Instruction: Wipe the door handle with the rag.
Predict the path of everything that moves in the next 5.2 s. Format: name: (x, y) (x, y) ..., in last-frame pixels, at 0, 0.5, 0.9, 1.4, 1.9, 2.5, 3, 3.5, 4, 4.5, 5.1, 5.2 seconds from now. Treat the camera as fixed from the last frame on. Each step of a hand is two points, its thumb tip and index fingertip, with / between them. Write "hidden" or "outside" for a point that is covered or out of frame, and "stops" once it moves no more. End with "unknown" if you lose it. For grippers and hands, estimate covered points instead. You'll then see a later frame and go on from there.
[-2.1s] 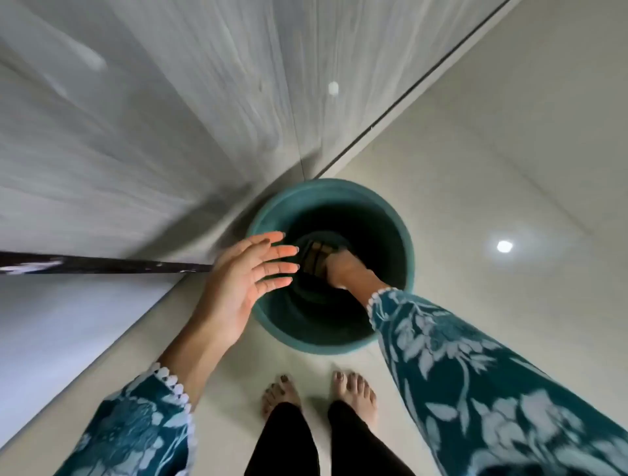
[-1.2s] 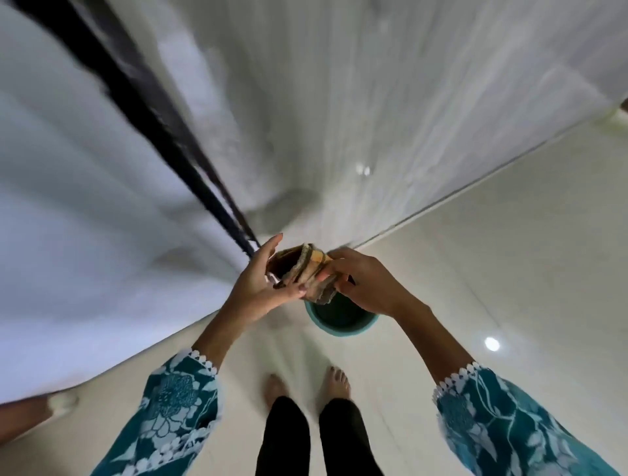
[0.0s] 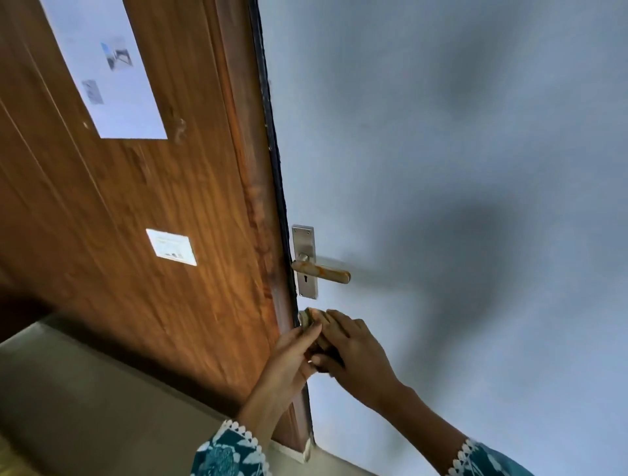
yellow-brown plaid rag: (314, 332) (321, 316) (310, 252) (324, 266) (318, 266) (328, 270) (335, 276) (344, 291) (344, 301) (317, 297) (313, 296) (303, 294)
left hand: (323, 325)/(335, 324) (318, 317)/(328, 307) (253, 260)/(260, 245) (263, 233)/(255, 209) (265, 235)/(253, 209) (266, 235)/(255, 210) (267, 237)/(253, 210) (267, 237)/(254, 211) (264, 239)/(255, 213) stops
right hand: (312, 348)/(311, 313) (319, 312)/(319, 286) (310, 255)/(306, 245) (330, 267)/(323, 266) (327, 268)/(318, 264) (336, 275)/(327, 269) (344, 284)/(334, 269) (353, 280)/(349, 263) (353, 288)/(356, 274) (329, 285)/(321, 281) (326, 288)/(311, 281) (319, 286)/(301, 277)

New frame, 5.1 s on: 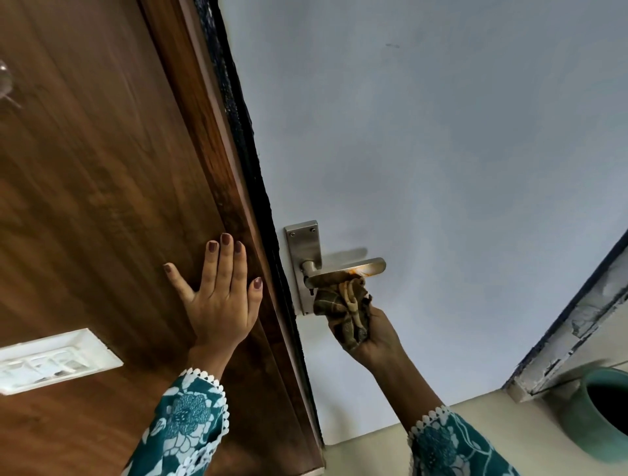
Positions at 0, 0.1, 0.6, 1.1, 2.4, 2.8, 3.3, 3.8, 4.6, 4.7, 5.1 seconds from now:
yellow-brown plaid rag: (343, 308) (332, 312) (301, 320) (370, 283) (316, 297) (327, 288) (371, 283) (331, 290) (338, 280) (354, 276) (393, 265)
right hand: (349, 290)/(334, 291) (340, 292)/(323, 292) (305, 304)/(291, 299) (379, 279)/(388, 261) (316, 295)/(319, 273) (330, 288)/(332, 271) (372, 282)/(371, 266) (327, 295)/(324, 283) (330, 279)/(331, 266) (349, 272)/(351, 260) (398, 258)/(402, 236)

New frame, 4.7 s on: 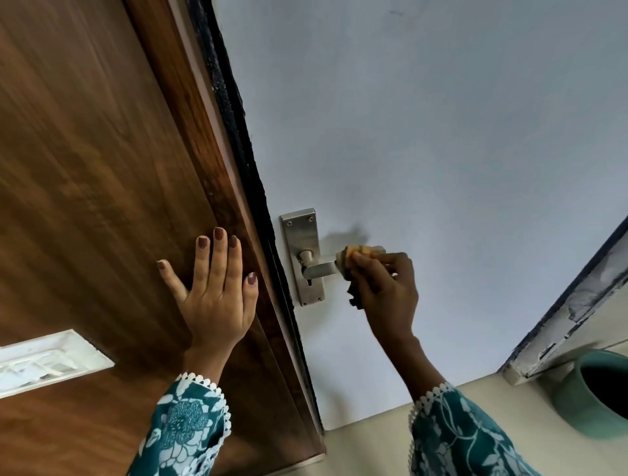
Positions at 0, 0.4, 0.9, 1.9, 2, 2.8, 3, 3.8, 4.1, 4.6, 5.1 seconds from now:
yellow-brown plaid rag: (355, 268) (396, 256) (301, 272) (296, 273) (297, 273) (374, 261) (357, 273) (350, 275) (331, 277) (357, 271) (314, 269)
right hand: (350, 264)/(352, 251) (401, 248)/(404, 225) (316, 285)/(305, 256) (310, 276)/(302, 262) (317, 277)/(306, 258) (374, 257)/(369, 251) (363, 265)/(348, 252) (354, 269)/(342, 256) (333, 273)/(335, 259) (362, 267)/(355, 257) (331, 262)/(314, 241)

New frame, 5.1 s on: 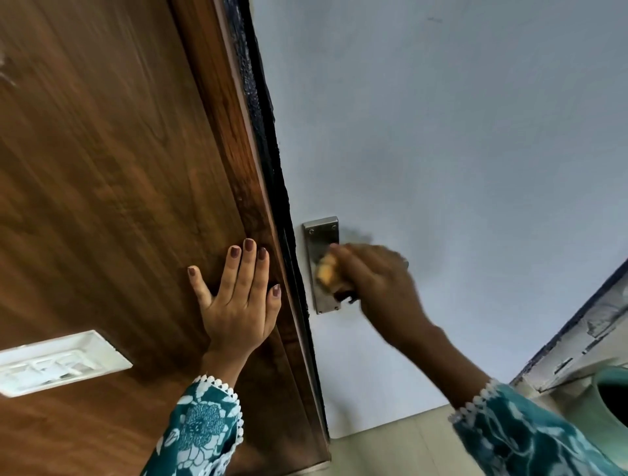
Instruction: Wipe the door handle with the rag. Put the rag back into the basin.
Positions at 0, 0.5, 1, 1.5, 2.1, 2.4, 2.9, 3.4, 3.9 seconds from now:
yellow-brown plaid rag: (335, 276) (344, 277) (389, 271) (459, 269) (592, 310) outside outside outside (621, 417)
left hand: (275, 281)/(260, 245) (273, 281)/(260, 245) (273, 281)/(260, 245) (387, 287)/(377, 241) (564, 283)/(561, 279) outside outside outside (618, 387)/(618, 386)
right hand: (353, 270)/(335, 248) (371, 289)/(352, 258) (399, 285)/(386, 251) (470, 249)/(446, 252) outside/(587, 275) outside outside outside outside

